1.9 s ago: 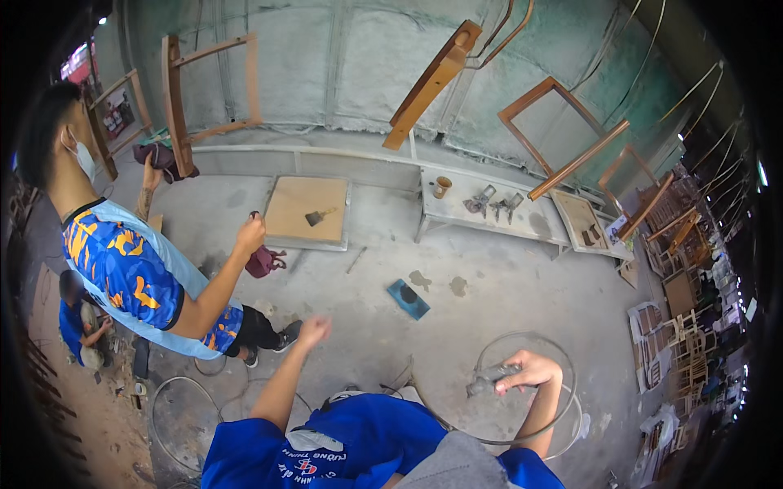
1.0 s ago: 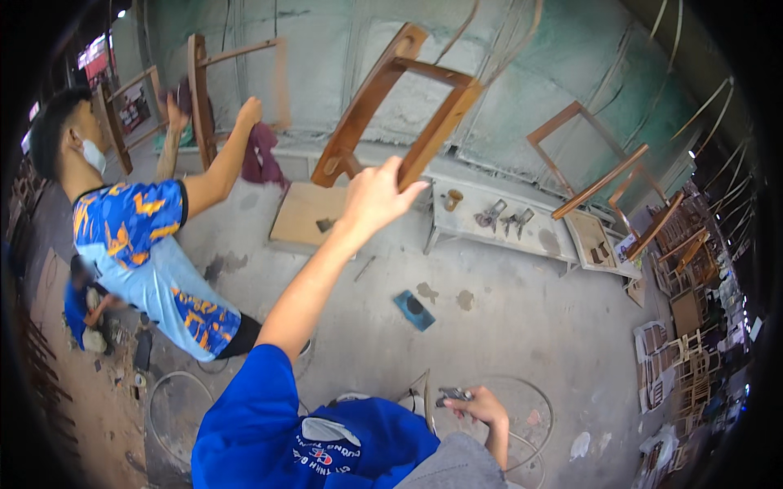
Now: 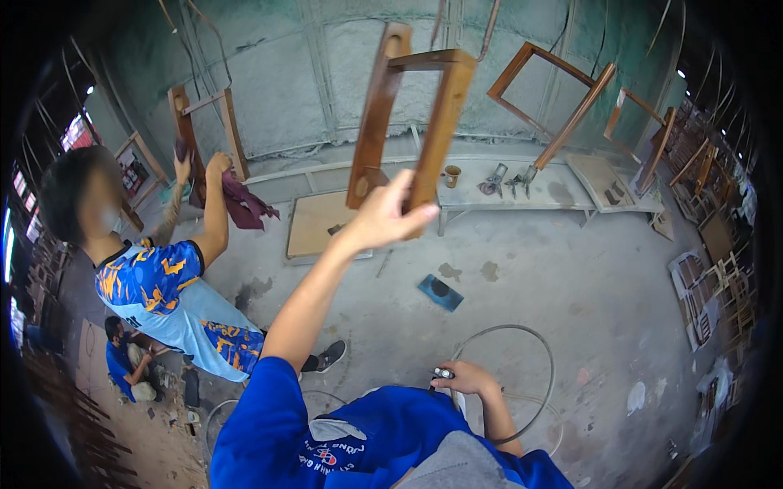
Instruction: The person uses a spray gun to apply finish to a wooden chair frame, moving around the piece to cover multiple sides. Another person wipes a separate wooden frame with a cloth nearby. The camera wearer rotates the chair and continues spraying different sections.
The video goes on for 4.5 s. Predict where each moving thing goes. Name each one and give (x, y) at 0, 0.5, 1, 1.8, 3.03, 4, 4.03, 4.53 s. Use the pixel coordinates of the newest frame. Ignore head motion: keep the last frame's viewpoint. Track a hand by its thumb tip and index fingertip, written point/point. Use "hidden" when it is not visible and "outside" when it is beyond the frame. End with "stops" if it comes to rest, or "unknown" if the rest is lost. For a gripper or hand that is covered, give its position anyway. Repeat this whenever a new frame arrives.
wooden chair side frame: (410, 125) (400, 122) (396, 138) (393, 130) (378, 142) (410, 178) (417, 177) (438, 149)
metal spray gun with hose: (443, 374) (473, 365) (453, 370) (497, 213) (472, 246) (532, 297) (541, 303) (565, 262)
left hand: (433, 214)/(427, 183) (469, 194)/(447, 185) (482, 203)/(448, 205) (470, 225)/(428, 214) (262, 181)/(314, 168) (327, 230)/(367, 266) (326, 222)/(374, 253) (277, 152)/(349, 164)
right hand: (430, 384)/(438, 369) (460, 374)/(470, 365) (445, 380)/(457, 373) (487, 181)/(502, 167) (479, 201)/(469, 190) (558, 256)/(532, 222) (566, 257)/(538, 223) (581, 227)/(559, 206)

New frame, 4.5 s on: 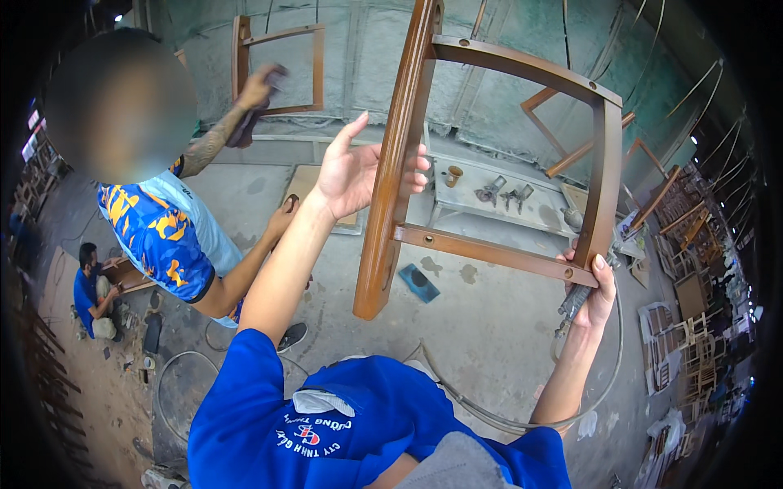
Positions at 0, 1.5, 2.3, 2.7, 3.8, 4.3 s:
wooden chair side frame: (489, 159) (463, 148) (477, 152) (501, 169) (547, 188) (523, 183)
metal spray gun with hose: (577, 284) (545, 254) (551, 257) (554, 271) (510, 348) (502, 333)
left hand: (358, 114)/(423, 148) (323, 104)/(391, 140) (368, 108)/(411, 149) (386, 122)/(423, 161) (477, 144)/(490, 186) (472, 134)/(481, 179)
right hand: (598, 259)/(582, 238) (564, 208)/(554, 203) (578, 227)/(556, 218) (568, 259)/(555, 256) (504, 351)/(512, 339) (496, 336)/(503, 324)

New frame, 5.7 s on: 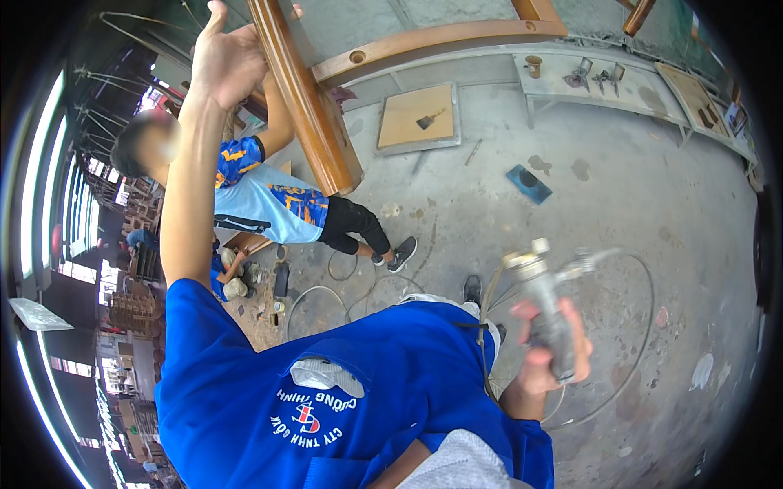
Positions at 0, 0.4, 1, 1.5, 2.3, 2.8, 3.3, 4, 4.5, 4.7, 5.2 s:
wooden chair side frame: (385, 49) (404, 44) (433, 22) (437, 9) (448, 5) (438, 6) outside outside outside stops
metal spray gun with hose: (547, 312) (627, 244) (605, 114) (523, 24) outside outside outside outside outside outside outside
left hand: outside/(285, 9) outside/(310, 8) (305, 5)/(371, 15) (343, 1)/(395, 13) outside/(411, 5) outside/(418, 6) (354, 2)/(408, 8) (332, 7)/(395, 11) (342, 7)/(401, 13) (346, 6)/(407, 13) (354, 7)/(410, 12)
right hand: (533, 363)/(568, 291) (612, 263)/(630, 230) (594, 124)/(627, 117) (513, 36)/(536, 17) outside outside outside outside outside outside outside

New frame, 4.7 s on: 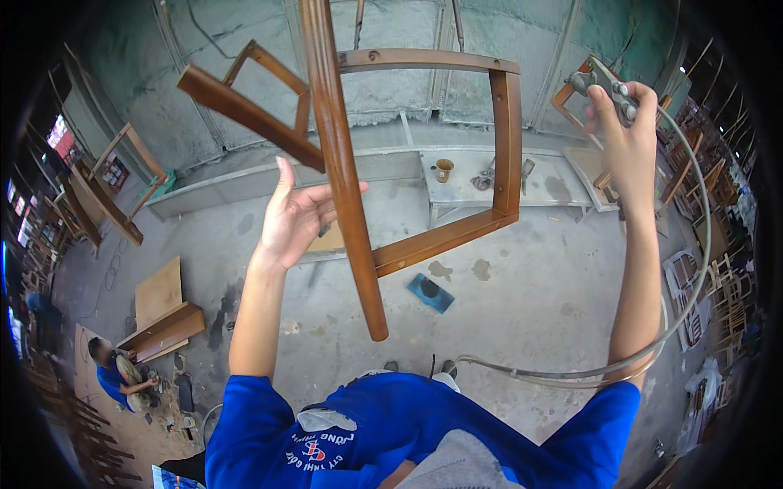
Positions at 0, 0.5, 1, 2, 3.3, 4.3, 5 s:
wooden chair side frame: (410, 156) (407, 146) (411, 127) (437, 110) (443, 176) (446, 111) (479, 95)
metal spray gun with hose: (606, 95) (551, 55) (548, 20) (562, 9) (585, 154) (579, 227) (604, 190)
left hand: (275, 161)/(360, 185) (283, 153)/(361, 177) (310, 132)/(370, 161) (353, 117)/(396, 142) (308, 157)/(382, 179) (324, 121)/(351, 141) outside
right hand: (588, 85)/(610, 86) (542, 43)/(552, 47) (534, 9)/(549, 12) (540, 0)/(556, 8) (575, 185)/(597, 140) (582, 247)/(587, 210) (595, 205)/(614, 184)

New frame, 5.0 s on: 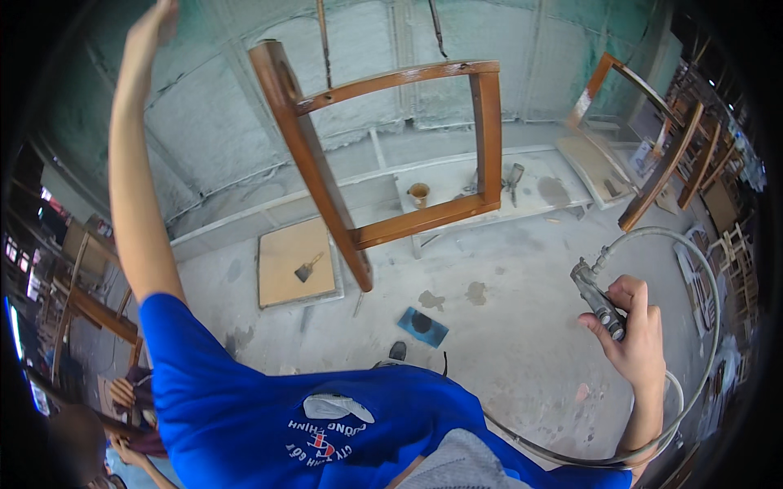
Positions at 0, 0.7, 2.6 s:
wooden chair side frame: (385, 156) (514, 123) (523, 188)
metal spray gun with hose: (597, 300) (615, 377) (658, 251)
left hand: (170, 4)/(182, 10) outside unknown
right hand: (579, 324)/(616, 289) (594, 389)/(636, 372) (634, 311)/(684, 277)

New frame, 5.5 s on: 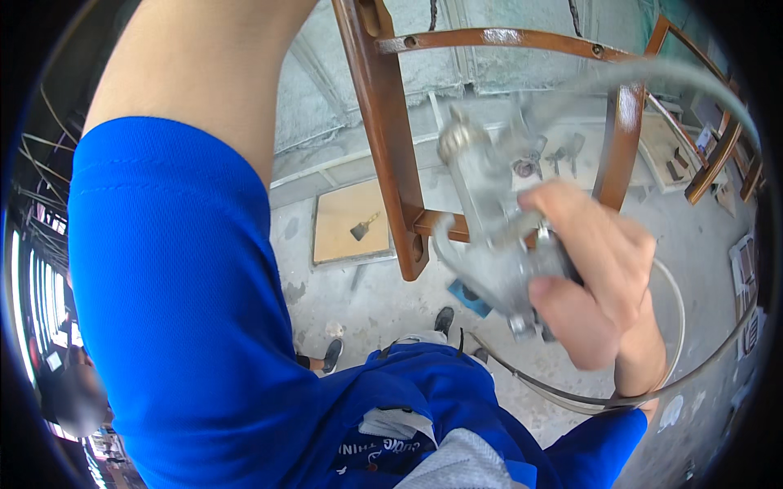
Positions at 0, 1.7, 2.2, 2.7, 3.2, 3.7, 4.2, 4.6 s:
wooden chair side frame: (489, 128) hidden hidden hidden (547, 75) (533, 82) (534, 91) (505, 73)
metal spray gun with hose: (502, 226) (521, 347) (493, 324) (563, 23) hidden hidden hidden (670, 23)
right hand: (535, 282)/(546, 262) (504, 358)/(535, 352) (511, 335)/(506, 326) (593, 69)/(585, 25) unknown

